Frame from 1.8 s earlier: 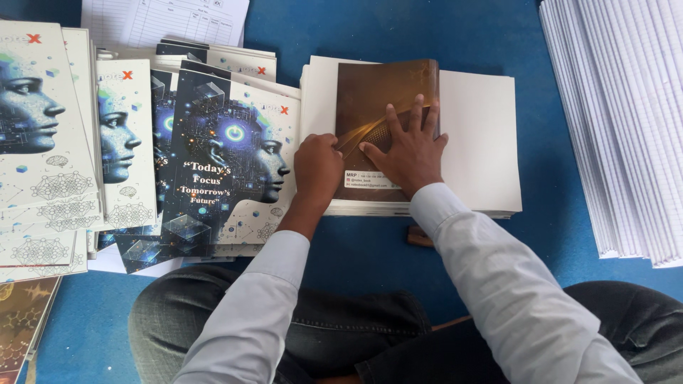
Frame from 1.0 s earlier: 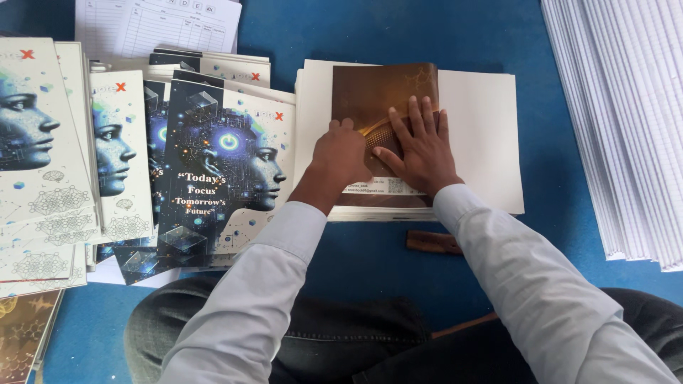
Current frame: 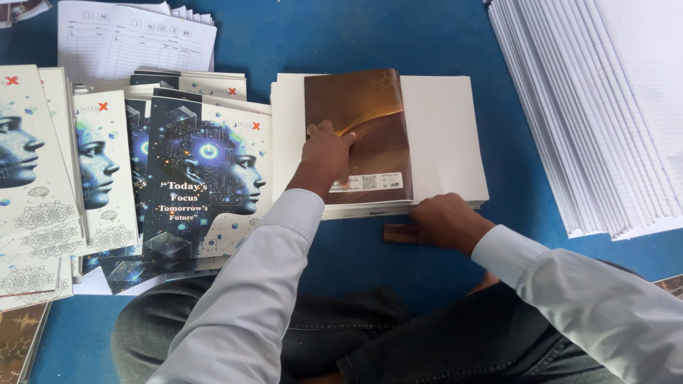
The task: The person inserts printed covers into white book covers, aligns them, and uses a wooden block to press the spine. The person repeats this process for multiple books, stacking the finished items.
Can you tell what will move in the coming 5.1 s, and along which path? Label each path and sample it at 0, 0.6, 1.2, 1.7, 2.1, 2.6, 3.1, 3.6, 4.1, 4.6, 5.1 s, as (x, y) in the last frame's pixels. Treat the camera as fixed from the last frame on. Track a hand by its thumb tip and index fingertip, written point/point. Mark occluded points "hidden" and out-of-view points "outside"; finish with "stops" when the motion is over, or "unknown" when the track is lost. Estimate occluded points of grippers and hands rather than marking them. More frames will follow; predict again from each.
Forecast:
wooden block: (411, 233) (397, 186) (398, 141) (391, 78) (393, 61) (393, 142) (399, 193) (403, 234) stops
brown printed notebook cover: (356, 137) (355, 136) (354, 136) (357, 137) (358, 135) (355, 136) (355, 139) (355, 141) (355, 135) (333, 118) (250, 123)
left hand: (341, 187)/(351, 135) (339, 186)/(350, 134) (339, 183)/(349, 136) (343, 180)/(350, 133) (345, 177)/(353, 132) (339, 171)/(349, 134) (342, 172)/(350, 135) (340, 185)/(350, 136) (344, 176)/(350, 144) (378, 153)/(349, 113) (217, 156)/(210, 119)
right hand: (422, 236)/(423, 224) (411, 191)/(392, 179) (404, 152)/(397, 129) (399, 90)/(398, 69) (402, 75)/(403, 54) (401, 151)/(395, 131) (406, 203)/(396, 181) (402, 200)/(404, 198) (405, 155)/(396, 165) (423, 129)/(387, 156) (435, 157)/(468, 152)

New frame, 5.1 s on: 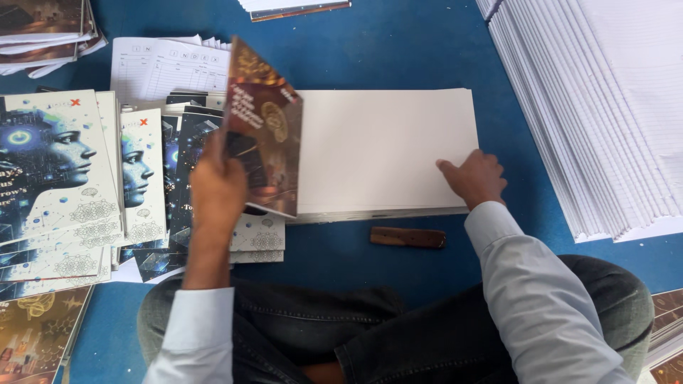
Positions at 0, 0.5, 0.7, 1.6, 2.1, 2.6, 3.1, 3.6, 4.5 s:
brown printed notebook cover: (260, 133) (221, 158) (216, 164) (225, 172) stops
brown printed notebook cover: (379, 149) (377, 148) (380, 147) (378, 144) (384, 142) (387, 147) (389, 145) (394, 137) (365, 135)
left hand: (231, 161)/(225, 130) (170, 183)/(174, 171) (161, 197)/(153, 180) (274, 168)/(262, 163) (285, 170)/(273, 162) (286, 168)/(277, 168) (297, 168)/(294, 160) (319, 166)/(315, 161) (322, 165)/(320, 158)
right hand: (439, 164)/(473, 160) (451, 167)/(480, 166) (457, 163)/(487, 158) (469, 150)/(482, 137) (488, 141)/(496, 121) (495, 143)/(492, 129) (489, 132)/(490, 122) (472, 103)/(454, 100) (381, 141)/(386, 110)

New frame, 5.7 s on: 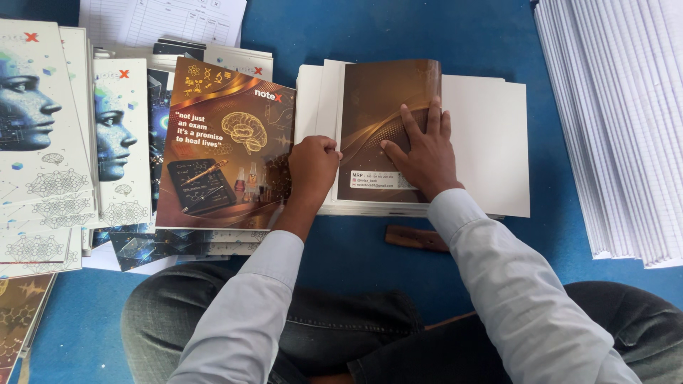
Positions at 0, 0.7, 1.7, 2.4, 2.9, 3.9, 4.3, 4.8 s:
wooden block: (418, 239) (418, 239) (414, 236) (409, 191) (422, 148) (430, 83) (422, 160) (419, 234)
left hand: (338, 152)/(335, 146) (334, 151)/(336, 135) (372, 182)/(373, 139) (370, 169)/(376, 144) stops
right hand: (382, 146)/(403, 107) (380, 146)/(401, 112) (430, 251)/(433, 237) (428, 197)/(409, 174) (439, 160)/(430, 137) (439, 93)/(438, 68) (436, 172)/(427, 148) (433, 232)/(418, 222)

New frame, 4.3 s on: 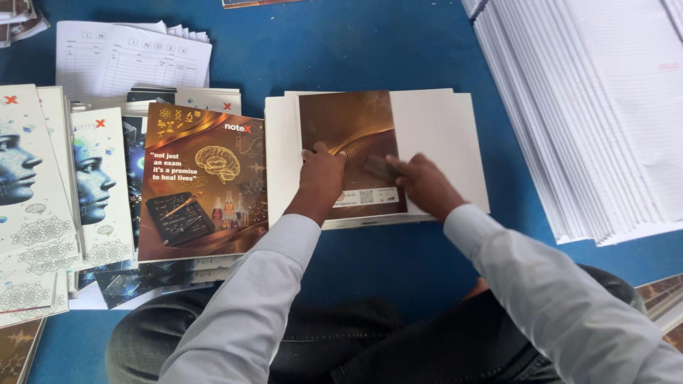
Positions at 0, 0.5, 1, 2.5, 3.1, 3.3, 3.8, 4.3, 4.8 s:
wooden block: (387, 171) (391, 240) stops
brown printed notebook cover: (350, 154) (353, 153) (353, 154) (217, 142) (200, 179) stops
brown printed notebook cover: (435, 139) (435, 139) (435, 139) (375, 156) (372, 157) (372, 153) (377, 156) (385, 152) (359, 139)
left hand: (337, 187)/(340, 156) (339, 185)/(342, 159) (340, 176)/(343, 158) (188, 172)/(172, 138) (137, 199)/(114, 188) (191, 185)/(179, 173) (269, 162)/(263, 157) (291, 169)/(284, 159) (295, 172)/(290, 158)
right hand: (400, 181)/(389, 159) (403, 238)/(389, 229) (404, 186)/(412, 173) (446, 176)/(480, 173) (471, 166)/(473, 156) (470, 163)/(471, 155) (478, 161)/(482, 152) (478, 131)/(475, 128) (369, 148)/(360, 139)

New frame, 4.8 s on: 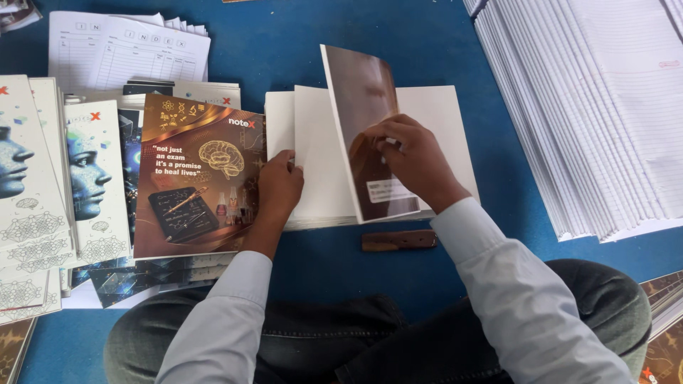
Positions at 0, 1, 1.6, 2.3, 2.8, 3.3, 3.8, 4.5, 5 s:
wooden block: (399, 241) (399, 241) (399, 241) (399, 241) (399, 241) (393, 242) (384, 200) (385, 132) (387, 85)
brown printed notebook cover: (368, 133) (353, 139) (351, 142) (355, 142) stops
left hand: (299, 168)/(293, 153) (302, 163)/(304, 154) (305, 162)/(305, 153) (303, 163)/(307, 140) (337, 187)/(333, 156) (337, 183)/(337, 154) (338, 169)/(346, 157) (338, 172)/(345, 158) (340, 167)/(344, 152)
right hand: (377, 143)/(367, 134) (343, 157)/(362, 112) (341, 160)/(360, 116) (342, 158)/(368, 119) (380, 139)/(384, 141) (405, 241)/(404, 235) (402, 199)/(385, 187) (397, 144)/(388, 121) (394, 97)/(393, 72)

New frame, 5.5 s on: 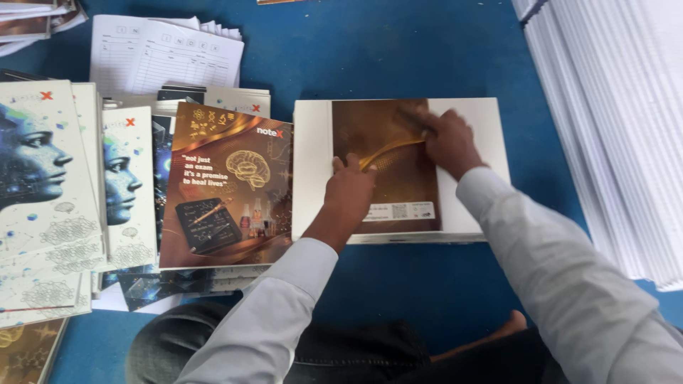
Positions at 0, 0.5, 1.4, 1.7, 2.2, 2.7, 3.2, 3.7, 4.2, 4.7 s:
wooden block: (420, 117) (423, 227) (433, 275) stops
brown printed notebook cover: (384, 165) (387, 168) (390, 169) (384, 167) (347, 133) (234, 165) (230, 181) stops
white cover sheet: (454, 197) (454, 197) (454, 197) (454, 197) (454, 197) (454, 197) (454, 197) (411, 176) (418, 177) (425, 177)
left hand: (367, 187)/(370, 171) (372, 186)/(373, 173) (374, 200)/(376, 188) (445, 204)/(403, 169) (359, 173)/(343, 135) (186, 191)/(180, 160) (194, 203)/(184, 170) (360, 224)/(332, 188) (364, 224)/(338, 191) (309, 179)/(292, 166)
right hand: (429, 130)/(419, 110) (437, 234)/(419, 211) (433, 199)/(442, 185) (447, 180)/(427, 193) (458, 171)/(426, 189) (444, 181)/(423, 198) (471, 189)/(505, 179) (475, 187)/(510, 187) (515, 179)/(530, 172) (532, 178)/(529, 172)

